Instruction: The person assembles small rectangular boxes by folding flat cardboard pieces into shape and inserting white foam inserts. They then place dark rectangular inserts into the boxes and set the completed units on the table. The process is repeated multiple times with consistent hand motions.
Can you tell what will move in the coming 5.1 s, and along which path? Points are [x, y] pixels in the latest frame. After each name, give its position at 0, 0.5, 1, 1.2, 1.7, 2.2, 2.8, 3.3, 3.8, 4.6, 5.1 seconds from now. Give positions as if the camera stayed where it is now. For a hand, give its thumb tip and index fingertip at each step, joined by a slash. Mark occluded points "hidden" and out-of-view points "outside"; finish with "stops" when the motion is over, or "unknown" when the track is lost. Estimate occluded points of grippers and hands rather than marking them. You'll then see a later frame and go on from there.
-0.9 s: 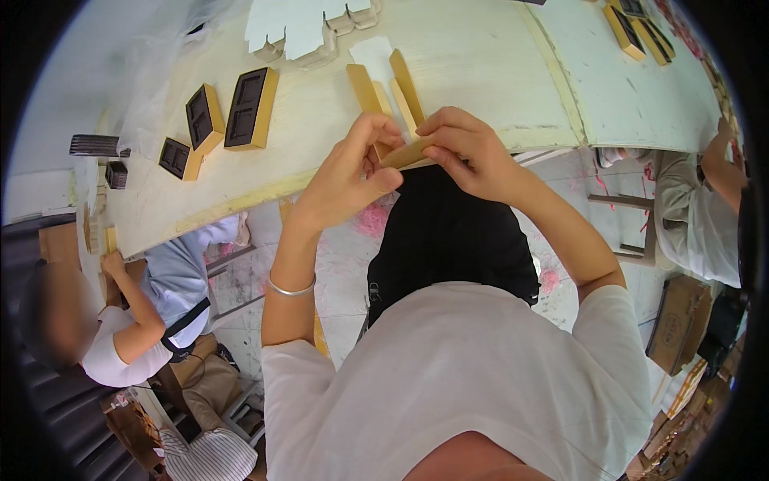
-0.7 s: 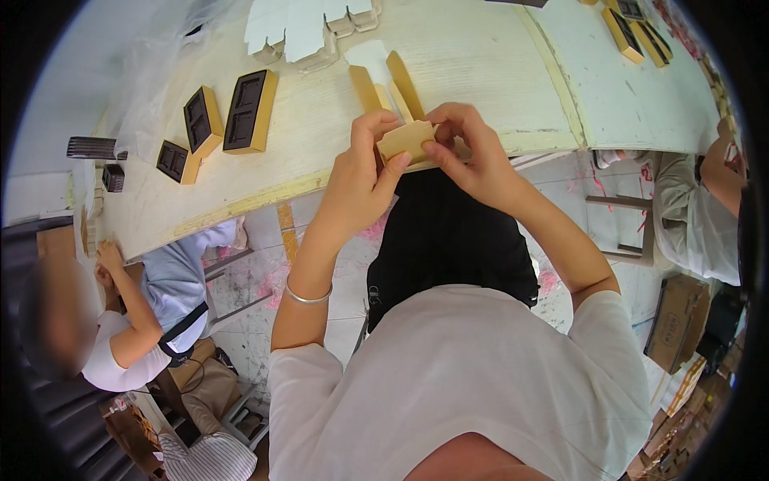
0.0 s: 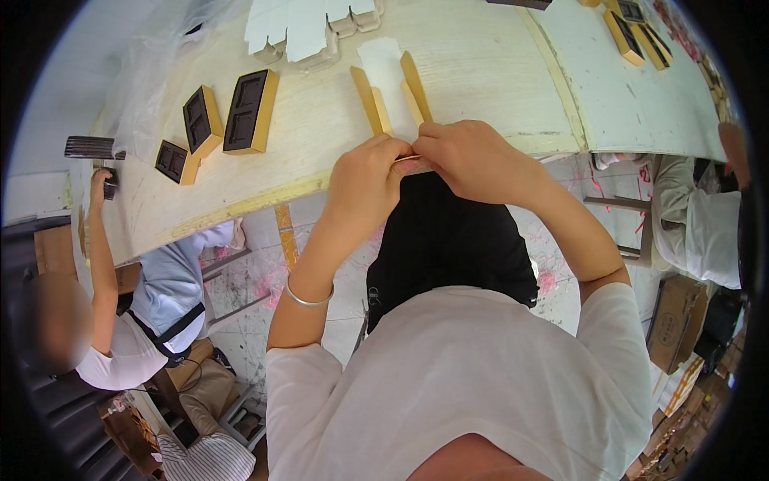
gold cardboard box: [394, 111] [394, 123] [403, 128] [404, 119] [394, 123] [387, 124] [386, 126] [389, 124] [414, 127] [421, 125] [423, 132]
left hand: [412, 161]/[405, 153] [402, 175]/[396, 145] [412, 185]/[400, 163] [420, 177]/[415, 158] [415, 176]/[408, 162] [411, 172]/[400, 169] [397, 155]/[386, 133] [412, 177]/[398, 174] [390, 159]/[386, 90] [409, 160]/[379, 107] [418, 163]/[375, 90]
right hand: [436, 169]/[429, 159] [440, 161]/[421, 140] [439, 170]/[439, 156] [431, 166]/[433, 156] [435, 166]/[426, 154] [442, 178]/[419, 149] [421, 174]/[418, 151] [440, 171]/[426, 170] [455, 170]/[449, 151] unknown

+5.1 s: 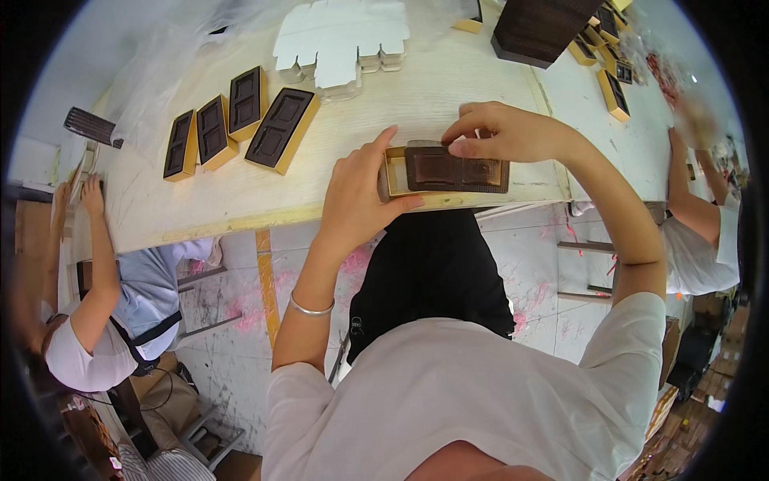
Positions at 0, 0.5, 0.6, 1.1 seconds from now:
dark brown rectangular tray insert: [457, 168] [436, 168] [438, 164] [427, 171]
left hand: [421, 202]/[393, 130] [418, 199]/[406, 143] stops
right hand: [455, 150]/[447, 143] [442, 145]/[433, 127] [464, 147]/[442, 124] [483, 195]/[452, 158]

